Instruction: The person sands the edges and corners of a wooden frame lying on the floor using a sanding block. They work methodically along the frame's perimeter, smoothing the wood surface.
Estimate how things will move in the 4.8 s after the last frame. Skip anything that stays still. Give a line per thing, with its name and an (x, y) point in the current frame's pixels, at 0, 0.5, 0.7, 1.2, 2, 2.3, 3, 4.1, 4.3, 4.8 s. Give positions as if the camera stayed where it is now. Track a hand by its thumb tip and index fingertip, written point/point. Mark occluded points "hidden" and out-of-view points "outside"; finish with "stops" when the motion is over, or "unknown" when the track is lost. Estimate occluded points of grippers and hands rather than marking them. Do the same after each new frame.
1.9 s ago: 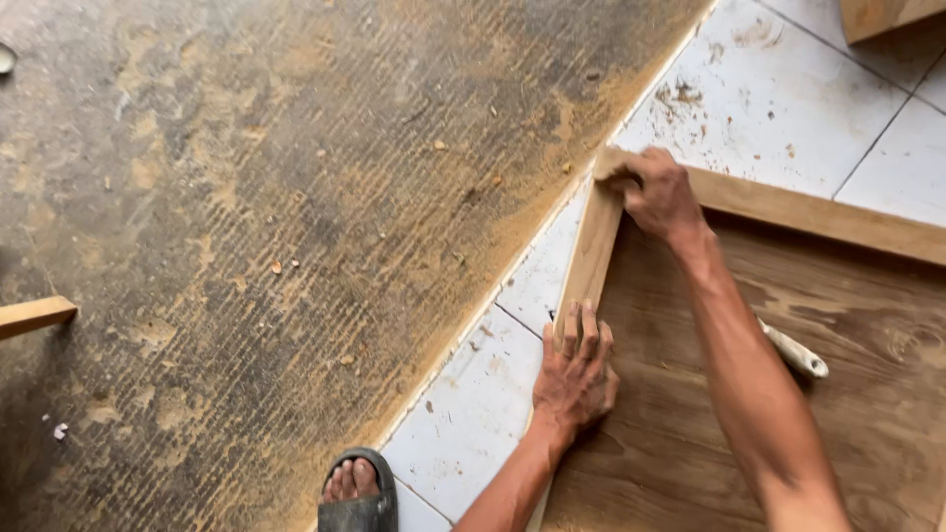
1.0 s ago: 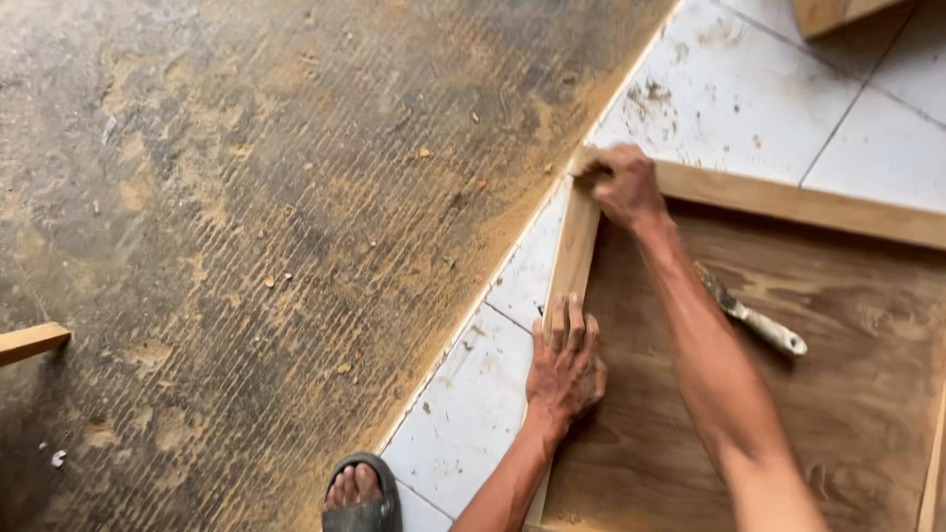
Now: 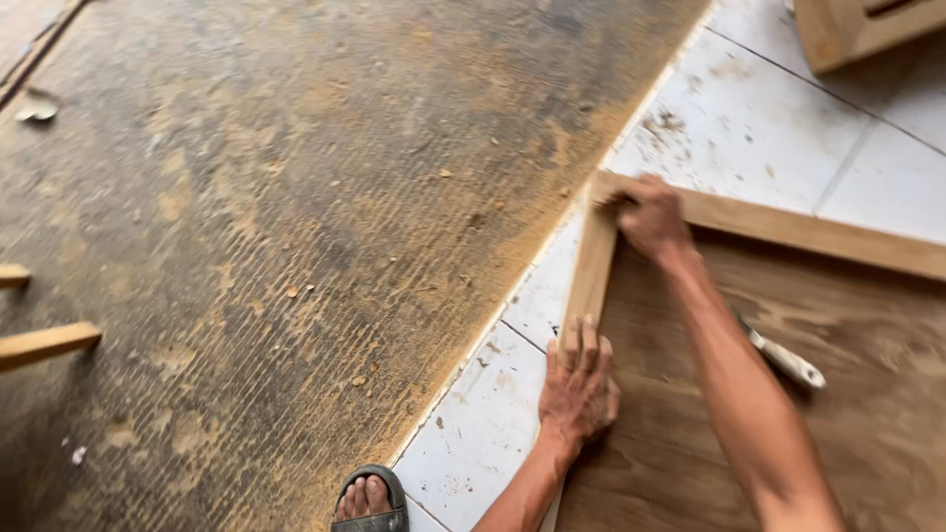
folded piece of sandpaper: (610, 195) (613, 201) (581, 191) (585, 191) (685, 328) outside outside (707, 508) (689, 505) outside
left hand: (612, 390)/(604, 337) (614, 389)/(605, 335) (613, 388)/(605, 335) (608, 382)/(603, 336) (607, 371)/(609, 330) (611, 230)/(597, 187) (584, 389)/(590, 345) (569, 466)/(570, 450) (624, 499)/(661, 459) outside/(652, 503)
right hand: (633, 216)/(608, 197) (620, 203)/(611, 202) (582, 180)/(569, 194) (586, 191)/(575, 191) (683, 332)/(666, 328) outside/(646, 528) outside (710, 521)/(710, 512) (682, 515)/(690, 509) outside

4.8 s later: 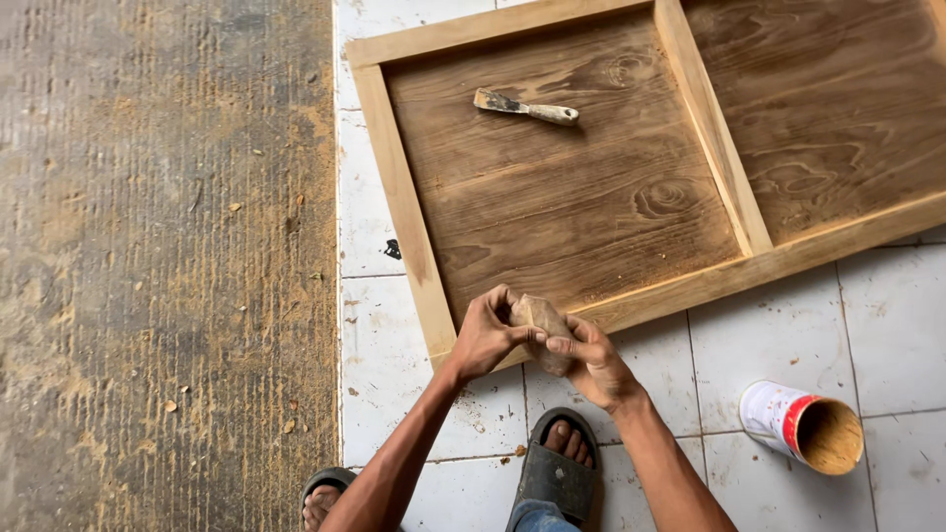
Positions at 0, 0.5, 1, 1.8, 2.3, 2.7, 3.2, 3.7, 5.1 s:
folded piece of sandpaper: (542, 328) (651, 275) (577, 287) (403, 301) (407, 309) (472, 305) (416, 311) (401, 316) (556, 309)
two-panel wooden frame: (695, 133) (694, 135) (660, 148) (619, 171) (628, 171) (631, 172) (619, 177) (612, 180) (632, 168)
left hand: (547, 336)/(520, 319) (451, 302)/(449, 259) (365, 268)/(328, 226) (312, 263)/(278, 265) (310, 275)/(284, 290) (313, 279)/(285, 292) (309, 278)/(286, 292) (313, 285)/(288, 294) (301, 292)/(290, 303)
right hand: (538, 336)/(540, 331) (669, 288)/(656, 277) (589, 308)/(579, 295) (418, 324)/(408, 311) (417, 344)/(411, 324) (459, 337)/(468, 329) (416, 350)/(420, 331) (411, 348)/(387, 325) (575, 334)/(566, 316)

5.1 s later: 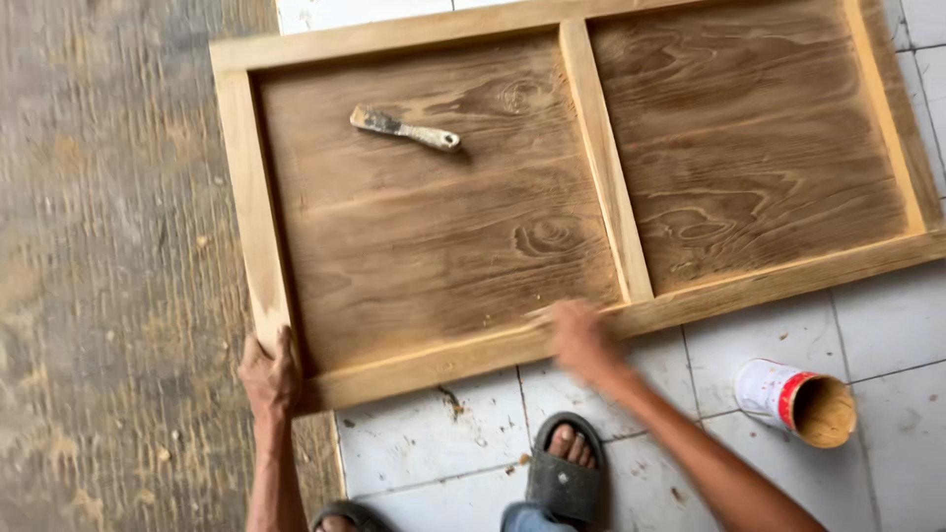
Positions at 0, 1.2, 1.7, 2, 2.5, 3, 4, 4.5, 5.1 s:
folded piece of sandpaper: (544, 315) (481, 329) (443, 342) (582, 308) (583, 311) (536, 324) (348, 365) (373, 358) (456, 336)
two-panel wooden frame: (606, 166) (600, 170) (611, 175) (597, 164) (592, 175) (604, 174) (592, 169) (584, 164) (605, 155)
left hand: (281, 329)/(272, 339) (275, 322)/(278, 349) (278, 318)/(272, 340) (271, 321)/(270, 346) (257, 322)/(268, 347) (262, 324)/(269, 344) (247, 334)/(268, 344) (244, 337)/(269, 346) (254, 344)/(270, 353)
right hand: (566, 338)/(555, 320) (496, 358)/(482, 341) (455, 379)/(450, 362) (583, 321)/(591, 312) (584, 329)/(583, 317) (534, 348)/(523, 331) (380, 396)/(336, 369) (409, 385)/(361, 362) (481, 354)/(443, 342)

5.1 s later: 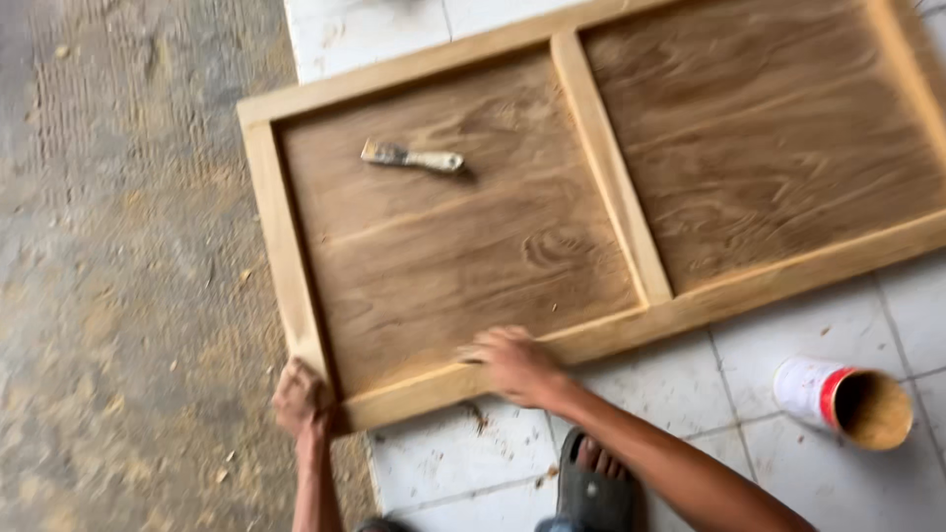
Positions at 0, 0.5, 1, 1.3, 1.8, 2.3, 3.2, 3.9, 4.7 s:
folded piece of sandpaper: (473, 352) (624, 286) (633, 282) (624, 281) (625, 265) (607, 181) (587, 50) (612, 177) (596, 137)
left hand: (288, 360)/(304, 370) (407, 300)/(402, 282) (451, 290)/(437, 270) (451, 290)/(437, 269) (450, 290)/(436, 269) (451, 291)/(437, 269) (445, 272)/(434, 249) stops
right hand: (497, 369)/(460, 357) (623, 319)/(639, 325) (629, 295)/(635, 300) (621, 294)/(630, 297) (621, 273)/(633, 266) (600, 189)/(612, 154) (587, 66)/(613, 22) (609, 188)/(637, 149) (592, 149)/(612, 104)

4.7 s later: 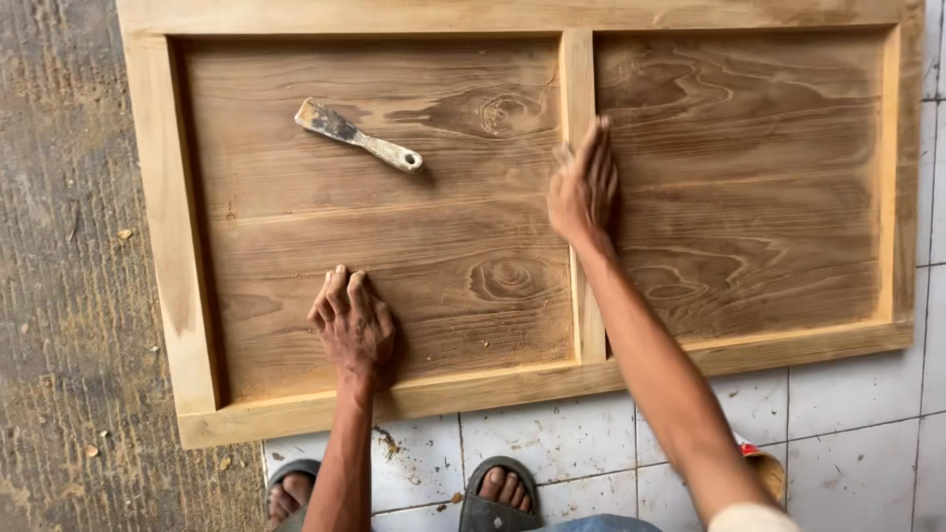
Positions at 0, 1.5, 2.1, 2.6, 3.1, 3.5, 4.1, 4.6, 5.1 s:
folded piece of sandpaper: (569, 155) (584, 282) (566, 142) (557, 61) (559, 69) (567, 145) (556, 66) (565, 104) (565, 213)
left hand: (373, 299)/(362, 273) (609, 305)/(577, 274) (574, 166)/(572, 119) (567, 104)/(569, 34) (573, 106)/(567, 49) (576, 158)/(569, 125) (566, 105)/(558, 45) (569, 136)/(567, 81) (573, 234)/(566, 193)
right hand: (562, 166)/(595, 122) (685, 169)/(712, 140) (687, 171)/(714, 138) (686, 174)/(711, 140) (688, 171)/(713, 138) (689, 171)/(716, 137) (688, 178)/(714, 145) (685, 168)/(711, 139) (683, 178)/(708, 145)

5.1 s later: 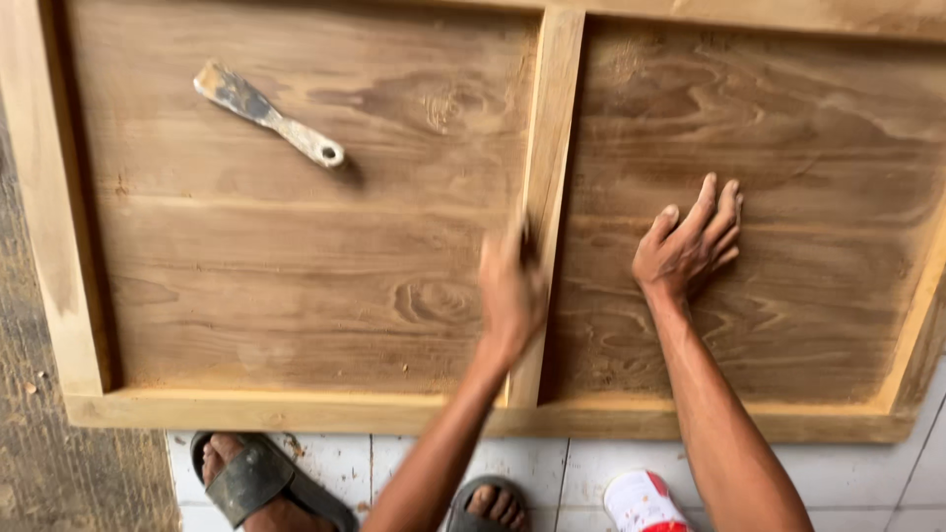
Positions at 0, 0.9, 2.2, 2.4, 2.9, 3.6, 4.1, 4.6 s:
folded piece of sandpaper: (520, 233) (523, 111) (538, 42) (518, 254) (517, 264) (524, 105) (517, 110) (511, 282)
left hand: (526, 259)/(524, 210) (538, 128)/(530, 85) (549, 57)/(544, 14) (519, 290)/(517, 232) (515, 289)/(523, 245) (540, 123)/(533, 85) (538, 129)/(535, 99) (519, 296)/(522, 256)

